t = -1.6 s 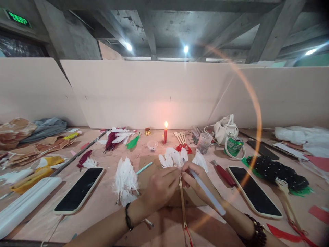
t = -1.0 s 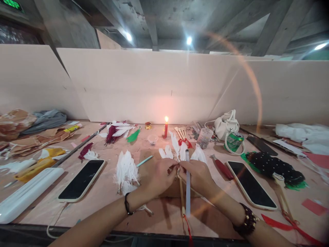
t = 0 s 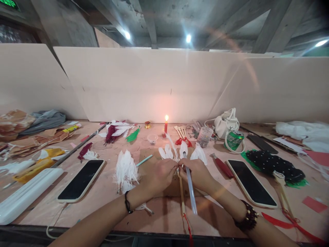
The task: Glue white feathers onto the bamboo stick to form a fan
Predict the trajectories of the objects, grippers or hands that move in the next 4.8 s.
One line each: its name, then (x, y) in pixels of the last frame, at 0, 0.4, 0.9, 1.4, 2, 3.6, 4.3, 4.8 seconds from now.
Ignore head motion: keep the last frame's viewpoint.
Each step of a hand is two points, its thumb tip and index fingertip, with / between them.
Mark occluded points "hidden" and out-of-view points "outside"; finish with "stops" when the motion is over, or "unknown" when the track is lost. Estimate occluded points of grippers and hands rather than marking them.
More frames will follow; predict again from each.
translucent glue stick: (191, 190) (192, 193) (199, 188) (191, 191) (199, 179) (214, 163) (216, 155) (207, 147)
small bunch of white feathers: (171, 143) (165, 145) (173, 143) (162, 145) (199, 148) (198, 141) (196, 139) (194, 138)
left hand: (175, 166)/(178, 172) (176, 171)/(176, 175) (178, 168)/(178, 173) (179, 170)/(178, 175) (177, 170)/(176, 173) (180, 165)/(178, 172) (183, 166)/(181, 175) (188, 183)/(182, 176)
right hand: (181, 169)/(180, 170) (180, 171)/(183, 175) (182, 169)/(183, 172) (182, 171)/(184, 174) (189, 160)/(190, 164) (189, 148)/(192, 158) (188, 146)/(189, 152) (190, 145)/(193, 145)

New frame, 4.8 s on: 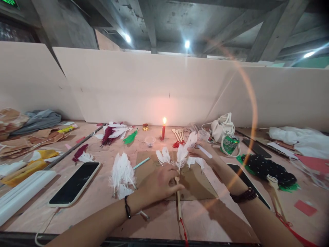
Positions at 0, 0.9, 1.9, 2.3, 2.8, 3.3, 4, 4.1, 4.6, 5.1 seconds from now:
translucent glue stick: (204, 151) (195, 159) (192, 157) (197, 155) (194, 157) (192, 158) (195, 155) stops
small bunch of white feathers: (191, 141) (186, 151) (187, 156) stops
left hand: (185, 187)/(179, 180) (185, 194)/(183, 180) (184, 195)/(182, 184) (184, 196)/(182, 184) (183, 196)/(182, 184) (185, 197)/(180, 188) (185, 197)/(182, 184) (184, 197)/(183, 183) (184, 197)/(181, 186) (184, 197)/(181, 184)
right hand: (187, 148)/(190, 149) (181, 159)/(183, 158) (188, 154)/(190, 153) (190, 147)/(191, 144) unknown

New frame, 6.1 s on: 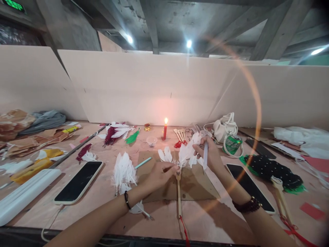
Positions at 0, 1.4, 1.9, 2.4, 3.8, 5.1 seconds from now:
translucent glue stick: (206, 155) (199, 173) (204, 177) hidden (177, 123) (176, 123)
small bunch of white feathers: (193, 144) (164, 189) (161, 187) (162, 177) (168, 194) (162, 192)
left hand: (180, 166)/(180, 173) (180, 167)/(180, 177) (178, 170)/(175, 178) (175, 163)/(173, 171) (180, 176)/(177, 176) (179, 171)/(175, 174)
right hand: (192, 145)/(200, 146) (194, 165)/(179, 163) (196, 172)/(188, 169) unknown

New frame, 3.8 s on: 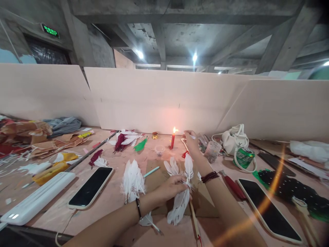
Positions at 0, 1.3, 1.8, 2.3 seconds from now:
translucent glue stick: (186, 132) (185, 132) (208, 143) (227, 178)
small bunch of white feathers: (179, 207) (172, 203) stops
left hand: (191, 187)/(187, 187) (189, 182)/(185, 185) stops
right hand: (184, 130)/(184, 130) (184, 129)/(184, 131) (190, 139)/(193, 141) (196, 171)/(199, 172)

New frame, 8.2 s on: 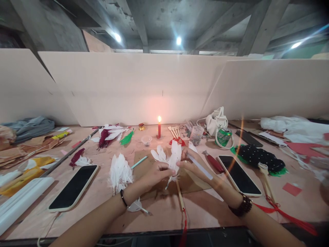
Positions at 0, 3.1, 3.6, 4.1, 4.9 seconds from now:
translucent glue stick: (200, 167) (188, 159) (187, 160) (188, 157) hidden
small bunch of white feathers: (174, 158) (180, 152) (179, 152) (180, 152) hidden
left hand: (178, 171)/(169, 178) (181, 189)/(177, 177) (181, 191)/(178, 177) (181, 192)/(179, 179) (181, 193)/(178, 181)
right hand: (193, 161)/(190, 154) (180, 152)/(181, 148) (181, 152)/(182, 148) (181, 148)/(182, 145) unknown

